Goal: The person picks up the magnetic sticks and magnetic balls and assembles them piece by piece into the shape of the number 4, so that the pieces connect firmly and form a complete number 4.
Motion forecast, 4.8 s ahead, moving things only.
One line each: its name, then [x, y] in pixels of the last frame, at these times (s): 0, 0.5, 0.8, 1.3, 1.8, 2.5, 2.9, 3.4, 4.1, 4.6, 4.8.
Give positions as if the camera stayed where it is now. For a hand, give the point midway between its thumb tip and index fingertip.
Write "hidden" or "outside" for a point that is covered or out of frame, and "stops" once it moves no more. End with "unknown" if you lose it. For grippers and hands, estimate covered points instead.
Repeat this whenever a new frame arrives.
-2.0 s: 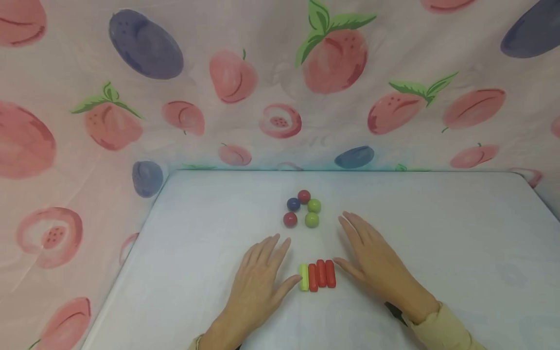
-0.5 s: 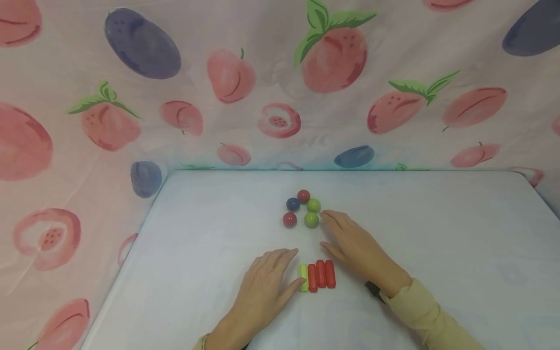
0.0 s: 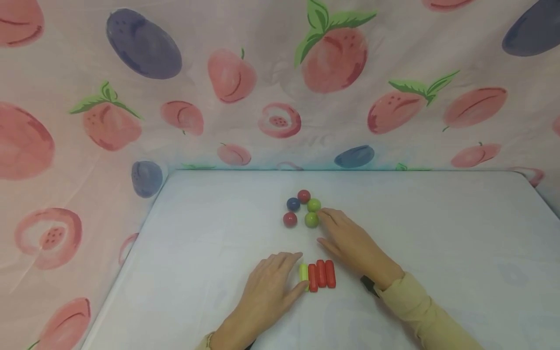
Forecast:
yellow-green magnetic stick: [304, 276] [304, 276] [304, 276] [304, 276] [304, 278] [303, 277] [303, 277] [299, 273] [298, 268] [296, 261] [296, 258]
left hand: [306, 269] [309, 272] [310, 273] [309, 276] [308, 279] [308, 279] [307, 278] [300, 273] [296, 270] [293, 261] [294, 259]

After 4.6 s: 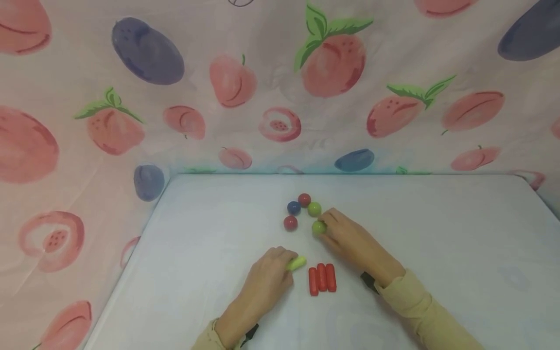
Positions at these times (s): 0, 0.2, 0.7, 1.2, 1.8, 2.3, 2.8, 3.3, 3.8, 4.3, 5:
yellow-green magnetic stick: [297, 263] [297, 261] [299, 255] [301, 250] [305, 246] [308, 245] [310, 240] [310, 239] stops
green magnetic ball: [318, 227] [321, 228] [326, 232] [329, 235] [329, 237] [324, 242] [326, 240] [326, 239] [327, 239] [328, 238] [332, 239]
left hand: [294, 264] [294, 262] [297, 257] [299, 252] [304, 247] [308, 244] [309, 241] [309, 239] [306, 238] [297, 226] [294, 222]
right hand: [321, 230] [323, 231] [328, 235] [332, 238] [332, 241] [331, 240] [330, 243] [326, 242] [326, 242] [329, 242] [331, 242]

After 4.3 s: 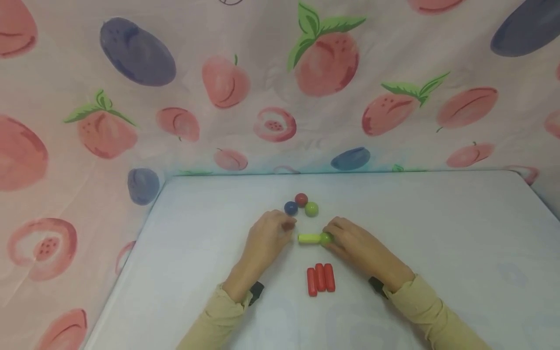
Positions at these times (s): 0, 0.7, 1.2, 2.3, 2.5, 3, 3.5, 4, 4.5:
red magnetic ball: [288, 224] [287, 224] [286, 224] [288, 232] [289, 233] [292, 237] stops
left hand: [294, 227] [291, 222] [291, 223] [294, 233] [294, 234] [297, 238] stops
right hand: [326, 242] [329, 242] [329, 242] [329, 242] [328, 242] [328, 242] [327, 242] [329, 244] [331, 254]

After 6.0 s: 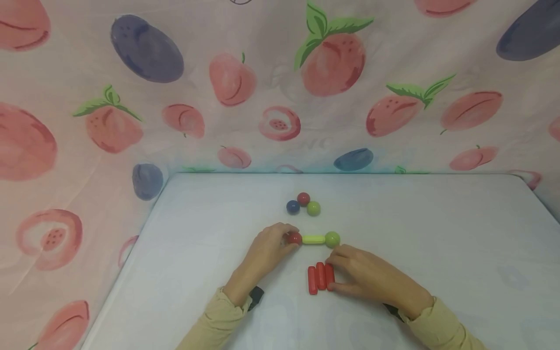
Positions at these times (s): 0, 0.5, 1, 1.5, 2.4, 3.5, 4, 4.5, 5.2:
yellow-green magnetic stick: [313, 239] [314, 240] [314, 241] [313, 242] [311, 245] [318, 245] [316, 249] [313, 252] [314, 253]
red magnetic stick: [330, 276] [330, 276] [330, 275] [328, 271] [318, 253] [308, 236] [305, 231] [302, 229] [300, 229]
left hand: [299, 239] [299, 239] [299, 240] [299, 242] [300, 244] [301, 245] [300, 247] stops
right hand: [330, 279] [330, 280] [330, 277] [328, 273] [318, 256] [308, 240] [306, 235] [303, 232] [300, 232]

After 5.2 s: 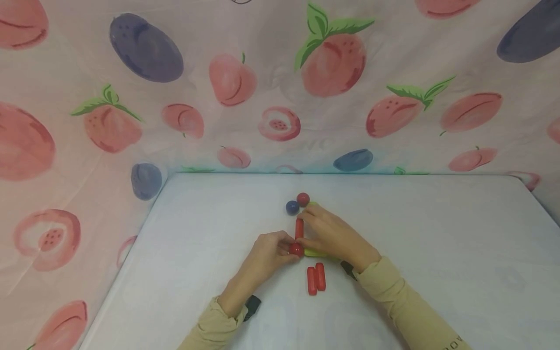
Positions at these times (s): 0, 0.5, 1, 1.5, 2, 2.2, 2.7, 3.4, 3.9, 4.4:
right hand: [300, 232] [299, 233] [299, 233] [299, 233] [304, 235] [307, 238] [313, 246] [320, 256] [321, 265] [320, 274]

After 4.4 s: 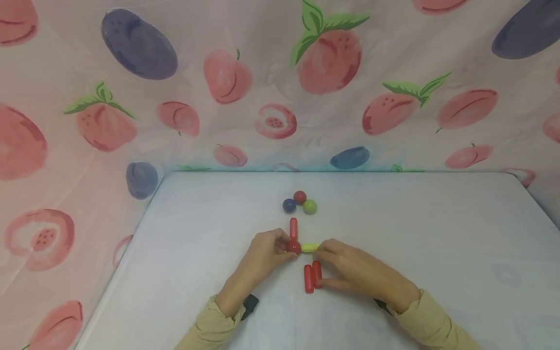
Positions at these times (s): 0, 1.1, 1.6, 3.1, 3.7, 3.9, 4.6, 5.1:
red magnetic stick: [318, 274] [317, 273] [319, 261] [331, 230] stops
right hand: [317, 272] [316, 275] [319, 264] [331, 233] stops

